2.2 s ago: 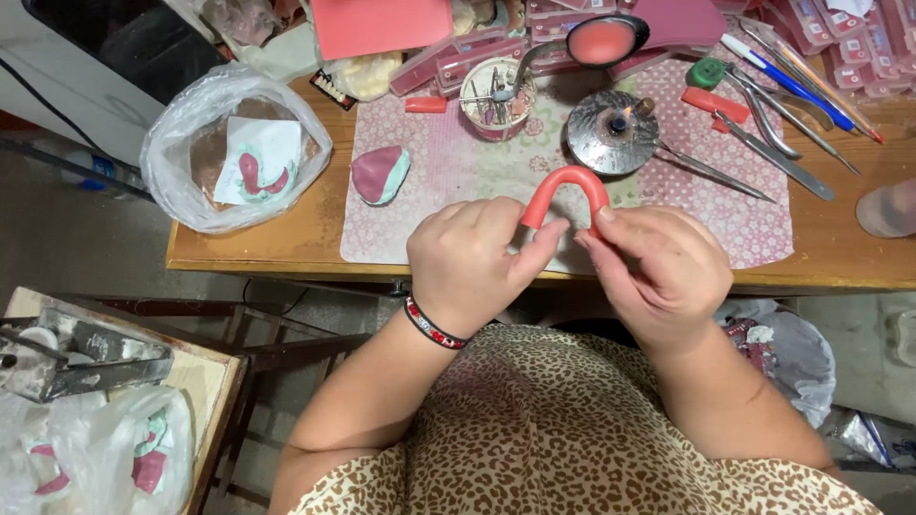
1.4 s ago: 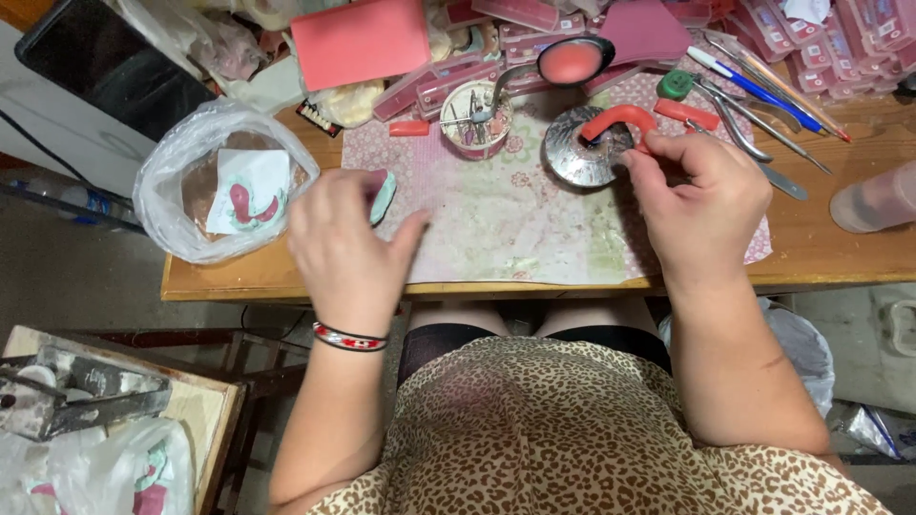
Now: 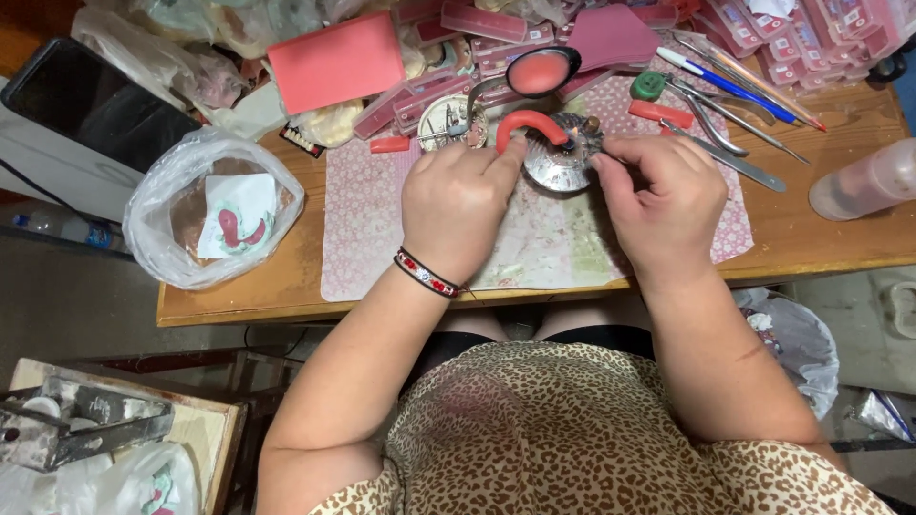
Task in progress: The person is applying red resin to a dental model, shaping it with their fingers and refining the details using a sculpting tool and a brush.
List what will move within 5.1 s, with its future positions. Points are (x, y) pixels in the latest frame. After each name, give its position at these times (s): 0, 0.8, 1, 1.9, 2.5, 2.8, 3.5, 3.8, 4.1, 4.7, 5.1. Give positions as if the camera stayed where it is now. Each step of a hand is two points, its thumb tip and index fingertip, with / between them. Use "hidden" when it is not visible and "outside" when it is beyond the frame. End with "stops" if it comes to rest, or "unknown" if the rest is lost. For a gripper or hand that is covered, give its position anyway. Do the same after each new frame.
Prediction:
U-shaped red wax rim: (527, 119) (578, 130) (490, 186) (442, 201) (448, 209) (449, 209) (448, 209) (445, 209) (447, 208) (432, 253) (440, 249)
left hand: (512, 159)/(516, 153) (499, 228)/(472, 164) (474, 282)/(414, 187) (444, 243)/(427, 186) (458, 261)/(445, 193) (456, 257)/(444, 195) (457, 256)/(448, 198) (454, 256)/(446, 198) (455, 253)/(445, 199) (459, 276)/(421, 230) (453, 260)/(443, 240)
right hand: (600, 149)/(607, 147) (604, 157)/(617, 157) (521, 221)/(535, 215) (465, 223)/(461, 226) (470, 222)/(464, 219) (453, 213)/(455, 202) (449, 204)/(458, 208) (464, 215)/(474, 210) (468, 216)/(478, 209) (489, 233)/(473, 219) (465, 260)/(457, 243)

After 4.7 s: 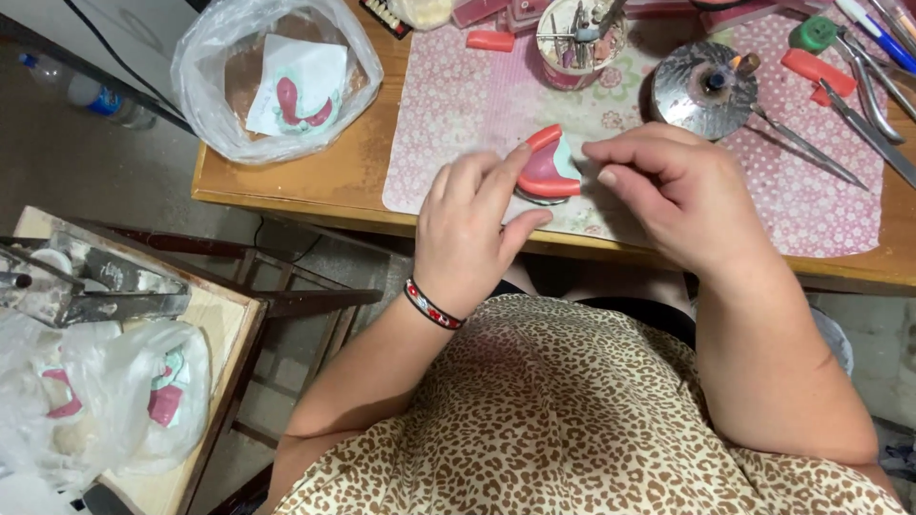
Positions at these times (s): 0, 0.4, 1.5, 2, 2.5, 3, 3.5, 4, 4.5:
U-shaped red wax rim: (530, 180) (538, 178) (528, 174) (523, 173) (235, 200) (189, 260) (451, 141) (597, 91) (593, 86)
mint dental model with full pink palate: (548, 164) (552, 158) (544, 155) (550, 163) (254, 170) (202, 226) (468, 119) (600, 78) (595, 76)
plastic alcohol torch bottle: outside outside outside outside outside outside outside outside (677, 169)
left hand: (550, 214)/(527, 150) (548, 195)/(544, 168) (536, 197)/(524, 173) (553, 203)/(547, 127) (317, 214)/(197, 128) (248, 273)/(151, 193) (484, 190)/(435, 76) (609, 156)/(562, 39) (599, 144)/(557, 43)
right hand: (603, 170)/(587, 151) (565, 196)/(562, 174) (534, 194)/(534, 176) (576, 197)/(573, 143) (414, 218)/(455, 106) (362, 330)/(318, 306) outside (838, 216)/outside (637, 208)/(697, 139)

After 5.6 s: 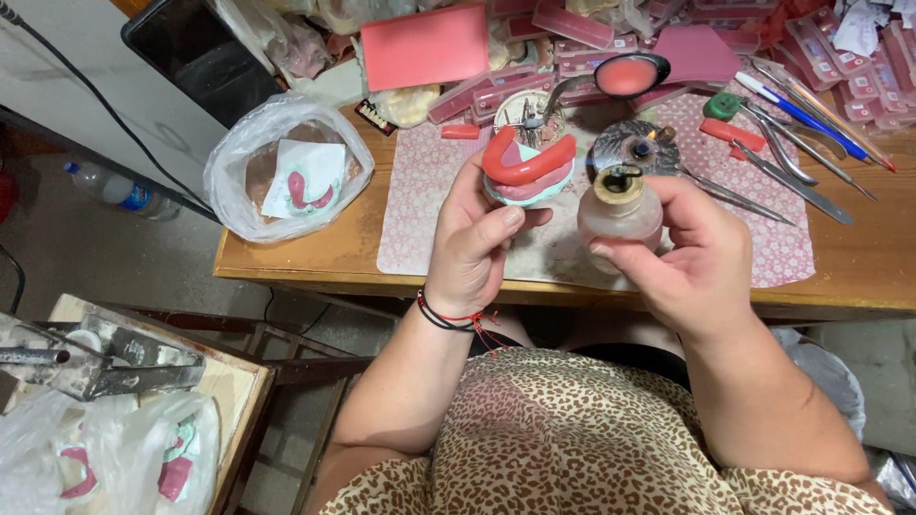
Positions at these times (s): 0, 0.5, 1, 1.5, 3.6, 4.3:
U-shaped red wax rim: (521, 170) (511, 174) (509, 172) (502, 172) (502, 165) (502, 173)
mint dental model with full pink palate: (528, 166) (517, 166) (484, 169) (478, 169) (505, 160) (505, 169)
plastic alcohol torch bottle: (620, 215) (614, 206) (545, 229) (541, 227) (908, 198) (908, 198)
left hand: (521, 213)/(507, 137) (516, 219)/(497, 157) (523, 205)/(443, 164) (517, 198)/(438, 168) (507, 188)/(475, 140) (504, 196)/(481, 148)
right hand: (597, 245)/(622, 194) (592, 241)/(620, 184) (524, 264)/(548, 203) (524, 254)/(545, 207) (897, 250)/outside (665, 248)/(681, 199)

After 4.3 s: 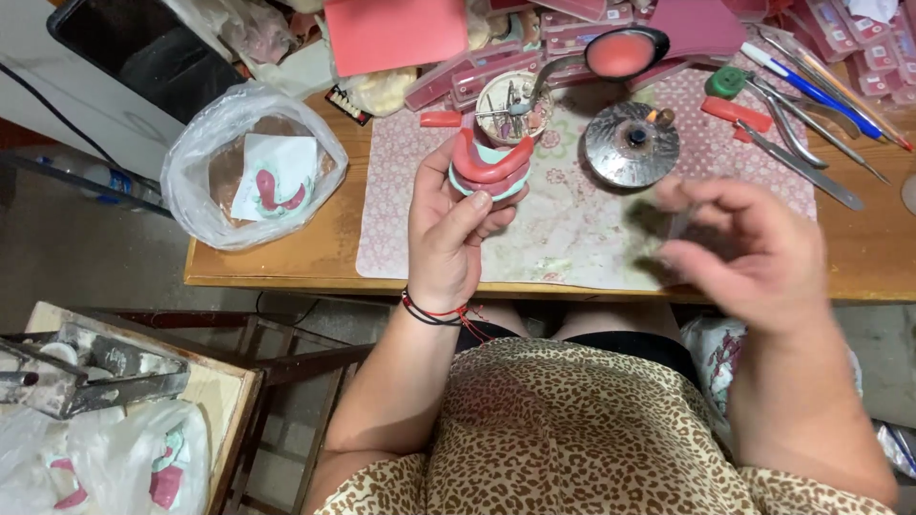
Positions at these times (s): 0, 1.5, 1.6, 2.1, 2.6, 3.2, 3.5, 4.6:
U-shaped red wax rim: (487, 170) (489, 178) (489, 179) (483, 184) (487, 187) (488, 186) (488, 186) (386, 193)
mint dental model with full pink palate: (490, 166) (491, 173) (491, 173) (489, 176) (491, 177) (492, 178) (492, 178) (398, 186)
metal wax sculpting tool: hidden (599, 222) (622, 216) (730, 175) (730, 174) (729, 174) (787, 79) (704, 173)
left hand: (488, 197)/(463, 142) (489, 204)/(467, 145) (487, 204)/(467, 147) (485, 206)/(465, 150) (489, 209)/(466, 149) (490, 209)/(466, 148) (491, 210)/(467, 149) (384, 216)/(367, 148)
right hand: (665, 249)/(683, 196) (605, 232)/(595, 210) (628, 231)/(619, 207) (714, 174)/(719, 163) (715, 173)/(720, 159) (714, 174)/(719, 160) (760, 79)/(757, 64) (728, 179)/(718, 172)

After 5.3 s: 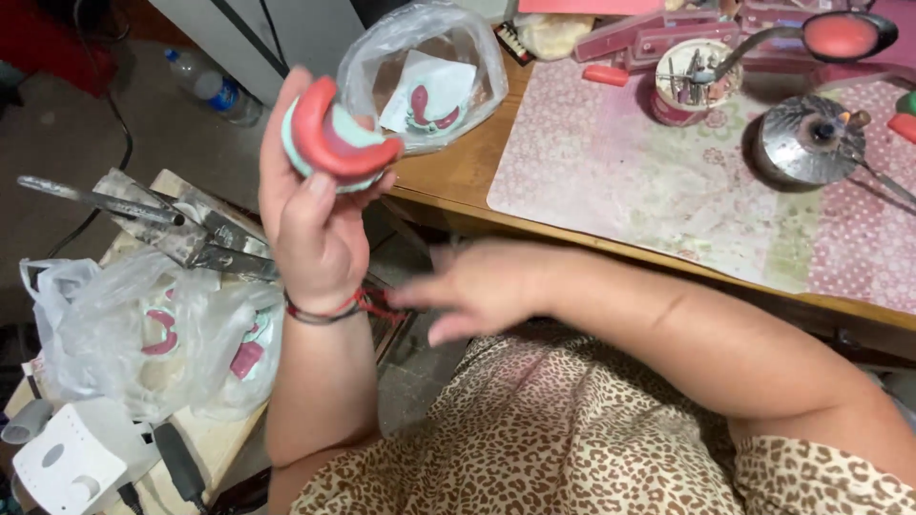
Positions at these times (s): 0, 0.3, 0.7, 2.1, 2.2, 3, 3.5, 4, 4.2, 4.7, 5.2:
U-shaped red wax rim: (326, 150) (500, 121) (550, 153) (538, 164) (539, 164) (543, 164) (542, 164) (536, 164) (537, 164) (530, 165) (580, 163)
mint dental model with full pink palate: (339, 140) (477, 121) (546, 141) (531, 137) (533, 137) (535, 137) (534, 137) (530, 137) (532, 137) (529, 139) (567, 139)
horseshoe-shaped mint and pink dental model: (432, 112) (432, 112) (432, 112) (432, 112) (432, 112) (432, 112) (432, 112) (432, 112) (432, 112) (432, 112) (453, 100)
left hand: (328, 173)/(295, 86) (476, 157)/(498, 67) (535, 160)/(553, 109) (494, 153)/(527, 150) (492, 152)/(527, 151) (497, 160)/(536, 149) (505, 153)/(534, 151) (503, 157)/(529, 153) (503, 157)/(529, 155) (406, 138)/(417, 51) (467, 134)/(446, 49)
right hand: (432, 343)/(391, 302) (572, 173)/(536, 155) (604, 108)/(589, 84) (607, 163)/(544, 138) (606, 161)/(545, 139) (611, 153)/(547, 125) (606, 151)/(544, 128) (603, 156)/(541, 137) (604, 156)/(542, 139) (619, 135)/(569, 100) (623, 152)/(605, 131)

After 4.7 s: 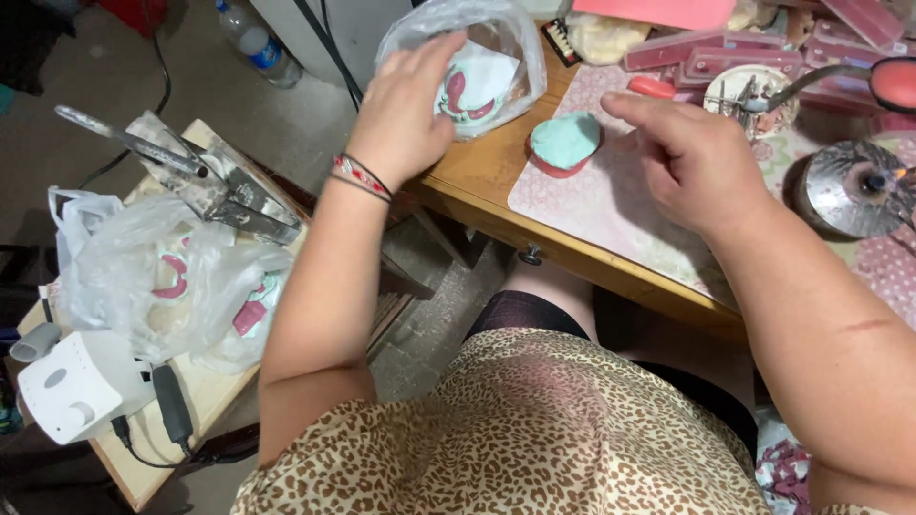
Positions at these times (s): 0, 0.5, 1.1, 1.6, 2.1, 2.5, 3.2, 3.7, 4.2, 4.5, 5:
U-shaped red wax rim: (560, 167) (611, 174) hidden hidden (583, 168) stops
mint dental model with full pink palate: (564, 140) (603, 146) (572, 138) stops
horseshoe-shaped mint and pink dental model: (467, 102) (504, 87) (755, 225) (758, 218) (745, 223) (745, 222) (781, 222) stops
short red wax strip: (650, 87) (650, 87) (650, 87) (650, 87) (650, 87) (650, 87) (660, 93) (642, 111) (734, 231) stops
left hand: (439, 120)/(464, 33) (500, 126)/(494, 35) (722, 251)/(734, 169) (717, 250)/(718, 169) (696, 256)/(719, 186) (689, 259)/(719, 179) (659, 107)/(651, 110) (670, 110)/(649, 95) (784, 249)/(775, 233) (733, 269)/(744, 225) (742, 248)/(748, 235)
right hand: (658, 151)/(611, 106) (659, 169)/(644, 144) outside outside outside outside outside outside (773, 243)/(776, 220) (774, 249)/(767, 232) (765, 252)/(746, 217)

